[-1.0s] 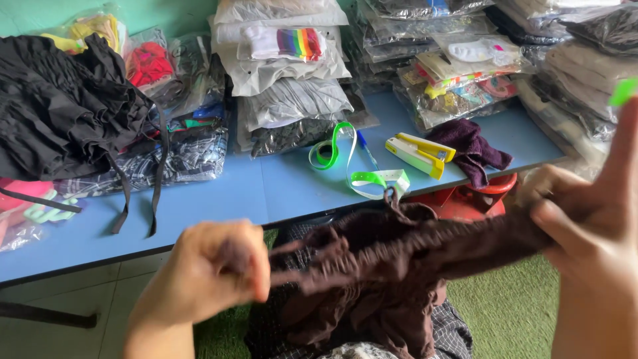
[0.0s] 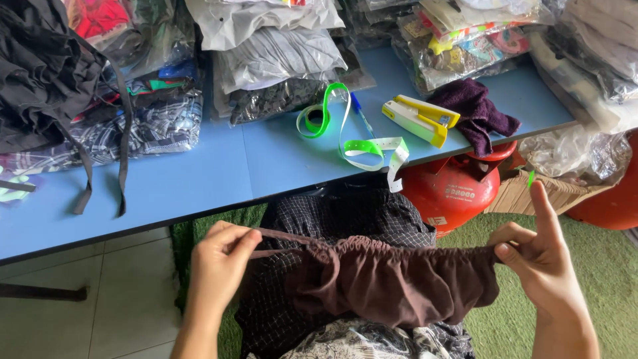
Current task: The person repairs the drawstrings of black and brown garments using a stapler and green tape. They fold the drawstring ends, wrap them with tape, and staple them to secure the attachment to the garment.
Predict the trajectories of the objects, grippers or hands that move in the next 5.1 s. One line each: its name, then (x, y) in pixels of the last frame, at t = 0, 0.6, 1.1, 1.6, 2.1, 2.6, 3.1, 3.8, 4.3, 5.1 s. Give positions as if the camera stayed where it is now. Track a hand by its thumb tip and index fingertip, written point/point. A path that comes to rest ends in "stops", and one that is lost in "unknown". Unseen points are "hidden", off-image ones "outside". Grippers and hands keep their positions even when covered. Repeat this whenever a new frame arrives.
brown ruched garment: (389, 281) (406, 294) (399, 294) (385, 294) (385, 296) stops
left hand: (257, 236)/(259, 237) (342, 283)/(336, 287) (358, 284)/(359, 280) (341, 269)/(348, 277) (343, 268)/(353, 271) (358, 285)/(352, 243) (342, 271)/(343, 274) (351, 269)/(355, 272) (368, 288)/(365, 276) (359, 289)/(340, 226)
right hand: (497, 252)/(533, 182) (491, 255)/(536, 189) (450, 245)/(506, 199) (381, 277)/(402, 206) (367, 281)/(393, 207) (374, 283)/(392, 207) (373, 277)/(397, 210) (370, 280)/(404, 210) (373, 281)/(405, 213) (369, 287)/(391, 215)

